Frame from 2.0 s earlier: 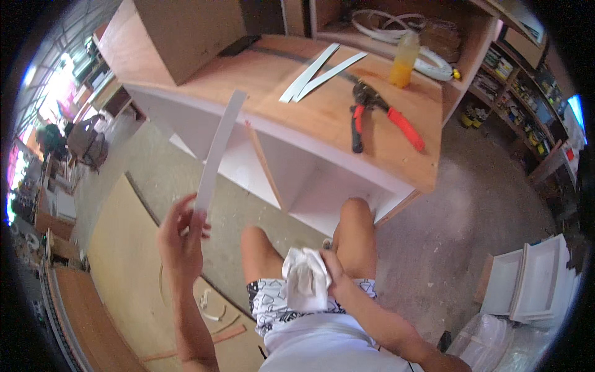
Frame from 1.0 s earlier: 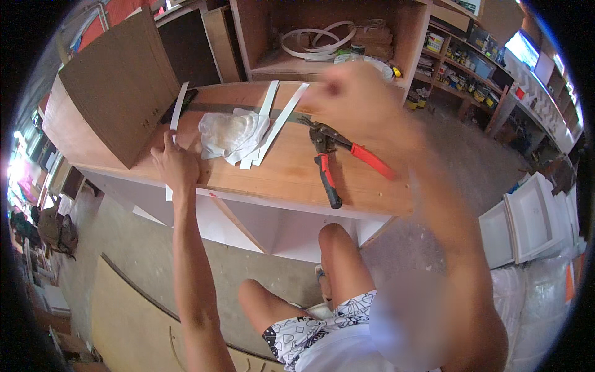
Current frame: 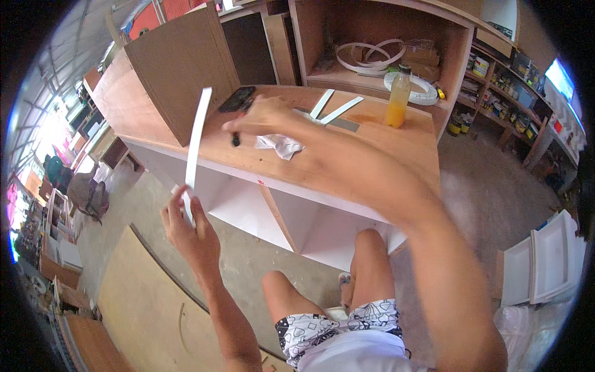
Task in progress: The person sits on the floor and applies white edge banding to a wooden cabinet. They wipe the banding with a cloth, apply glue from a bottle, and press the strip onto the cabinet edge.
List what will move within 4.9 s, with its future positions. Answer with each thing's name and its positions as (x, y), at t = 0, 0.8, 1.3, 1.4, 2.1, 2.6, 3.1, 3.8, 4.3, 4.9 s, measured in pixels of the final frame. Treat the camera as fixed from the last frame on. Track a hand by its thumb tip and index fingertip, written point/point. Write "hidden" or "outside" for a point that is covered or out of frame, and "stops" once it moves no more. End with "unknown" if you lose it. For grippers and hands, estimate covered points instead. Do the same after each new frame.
white edge banding strip: (192, 158) (294, 192) (377, 197) (380, 200) (356, 266) (362, 279) (390, 249) (390, 268) (388, 277) (391, 269)
plastic bottle of yellow glue: (399, 99) (402, 96) (500, 145) (536, 174) (449, 241) (490, 241) (468, 208) (452, 240) (450, 255) (463, 237)
left hand: (191, 198)/(185, 189) (268, 231)/(267, 209) (355, 213)/(358, 201) (352, 225)/(355, 217) (347, 282)/(363, 250) (364, 282)/(374, 259) (392, 250)/(399, 226) (394, 271)/(398, 248) (390, 282)/(396, 258) (395, 272)/(400, 246)
right hand: (228, 139)/(255, 109) (396, 105)/(410, 87) (509, 170)/(510, 154) (546, 204)/(541, 182) (476, 253)/(466, 211) (501, 247)/(505, 216) (449, 211)/(455, 180) (422, 250)/(433, 218) (424, 263)/(430, 235) (433, 231)/(441, 210)

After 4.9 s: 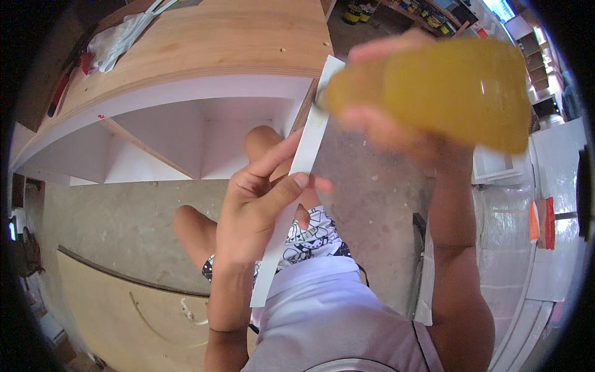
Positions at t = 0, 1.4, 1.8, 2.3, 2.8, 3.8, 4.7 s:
white edge banding strip: (298, 175) (281, 175) (265, 177) (263, 178) (253, 177) (250, 208) (226, 199)
plastic bottle of yellow glue: (432, 91) (421, 59) (410, 54) (411, 57) (433, 38) (387, 65) (361, 57)
left hand: (305, 178)/(303, 134) (286, 181)/(284, 135) (268, 185)/(267, 140) (267, 188)/(262, 144) (256, 186)/(252, 143) (261, 197)/(259, 142) (232, 211)/(222, 164)
right hand: (356, 97)/(364, 56) (345, 74)/(353, 34) (319, 96)/(334, 46) (329, 68)/(347, 28) (337, 52)/(356, 23) (356, 88)/(350, 43) (275, 87)/(272, 26)

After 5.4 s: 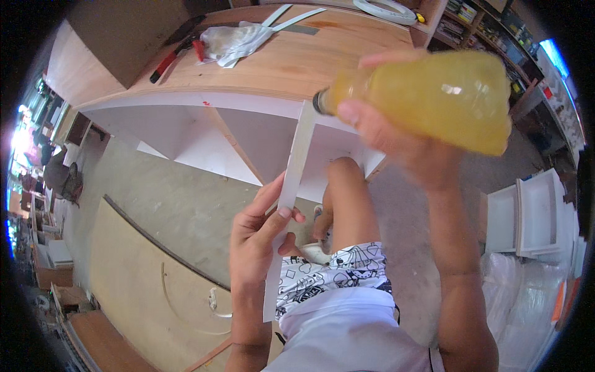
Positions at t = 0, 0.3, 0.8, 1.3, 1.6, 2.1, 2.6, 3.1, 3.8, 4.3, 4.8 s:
white edge banding strip: (285, 206) (284, 223) (258, 226) (250, 228) (250, 226) (249, 223) (250, 221) (256, 217) (279, 215) (287, 208) (299, 211)
plastic bottle of yellow glue: (423, 100) (393, 132) (385, 83) (353, 147) (371, 115) (378, 121) (374, 114) (396, 153) (369, 190) (403, 152) (453, 119)
left hand: (288, 209)/(285, 176) (286, 222)/(286, 185) (259, 231)/(256, 200) (250, 234)/(244, 196) (253, 234)/(245, 194) (251, 231)/(241, 193) (252, 227)/(247, 190) (259, 220)/(254, 185) (278, 212)/(282, 187) (288, 207)/(293, 182) (302, 209)/(312, 188)
right hand: (353, 111)/(360, 76) (336, 151)/(341, 104) (329, 106)/(336, 69) (277, 159)/(276, 108) (280, 149)/(288, 87) (284, 132)/(294, 74) (289, 142)/(296, 83) (317, 184)/(335, 103) (305, 205)/(309, 144) (332, 159)/(339, 114) (402, 118)/(424, 78)

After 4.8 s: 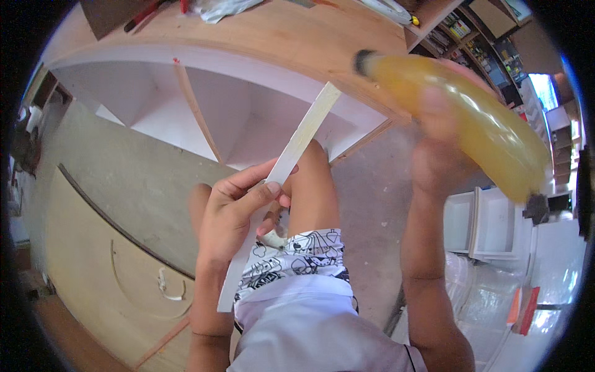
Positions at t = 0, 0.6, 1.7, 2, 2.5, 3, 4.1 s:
white edge banding strip: (271, 188) (258, 212) (251, 207) (249, 208) (252, 214) (250, 212) (241, 210)
plastic bottle of yellow glue: (460, 116) (359, 167) (321, 194) (323, 191) (323, 191) (308, 209) (306, 185)
left hand: (276, 186)/(287, 163) (260, 211)/(268, 188) (248, 233)/(254, 212) (249, 234)/(256, 212) (256, 232)/(255, 200) (252, 233)/(253, 204) (242, 238)/(243, 210)
right hand: (411, 103)/(438, 72) (304, 180)/(320, 139) (267, 205)/(278, 168) (271, 222)/(277, 169) (273, 220)/(274, 170) (267, 225)/(265, 175) (259, 200)/(268, 159)

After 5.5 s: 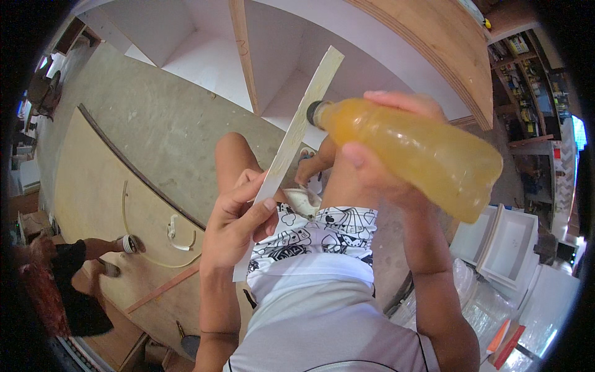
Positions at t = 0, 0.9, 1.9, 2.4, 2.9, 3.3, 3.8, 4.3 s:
white edge banding strip: (283, 160) (224, 112) (75, 131) (57, 143) (67, 130) (68, 130) (76, 116) hidden
plastic bottle of yellow glue: (411, 152) (438, 180) (180, 111) (124, 156) (116, 142) (117, 143) (123, 126) (131, 136)
left hand: (273, 197)/(280, 171) (240, 188)/(245, 146) (132, 165)/(124, 141) (141, 153)/(98, 137) (118, 137)/(100, 130) (121, 128)/(108, 129) (126, 116)/(112, 117) (137, 124)/(121, 118)
right hand: (327, 159)/(356, 112) (439, 192)/(427, 145) (232, 59)/(171, 98) (143, 135)/(136, 158) unknown

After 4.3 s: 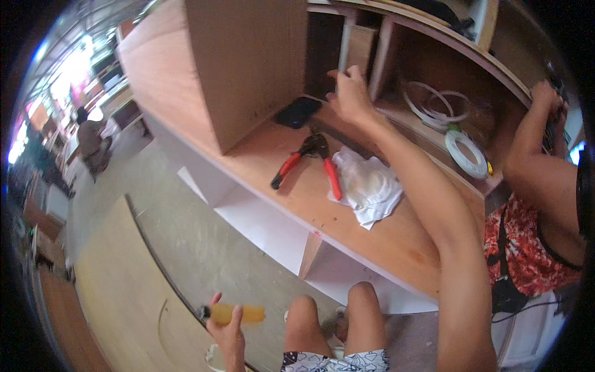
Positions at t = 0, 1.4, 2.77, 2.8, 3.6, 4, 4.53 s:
white edge banding strip: hidden (308, 349) (265, 338) (265, 339) (316, 334) (318, 348) (323, 351)
plastic bottle of yellow glue: (233, 314) outside (385, 340) (380, 340) (372, 361) stops
left hand: (240, 309)/(220, 295) (358, 371)/(340, 370) (300, 371)/(288, 360) (300, 371)/(290, 361) outside/(308, 358) outside/(314, 362) outside/(318, 362)
right hand: (328, 92)/(329, 76) (368, 354)/(349, 362) (401, 340)/(378, 324) (398, 341)/(375, 324) outside/(349, 346) (339, 371)/(342, 350) outside/(342, 357)

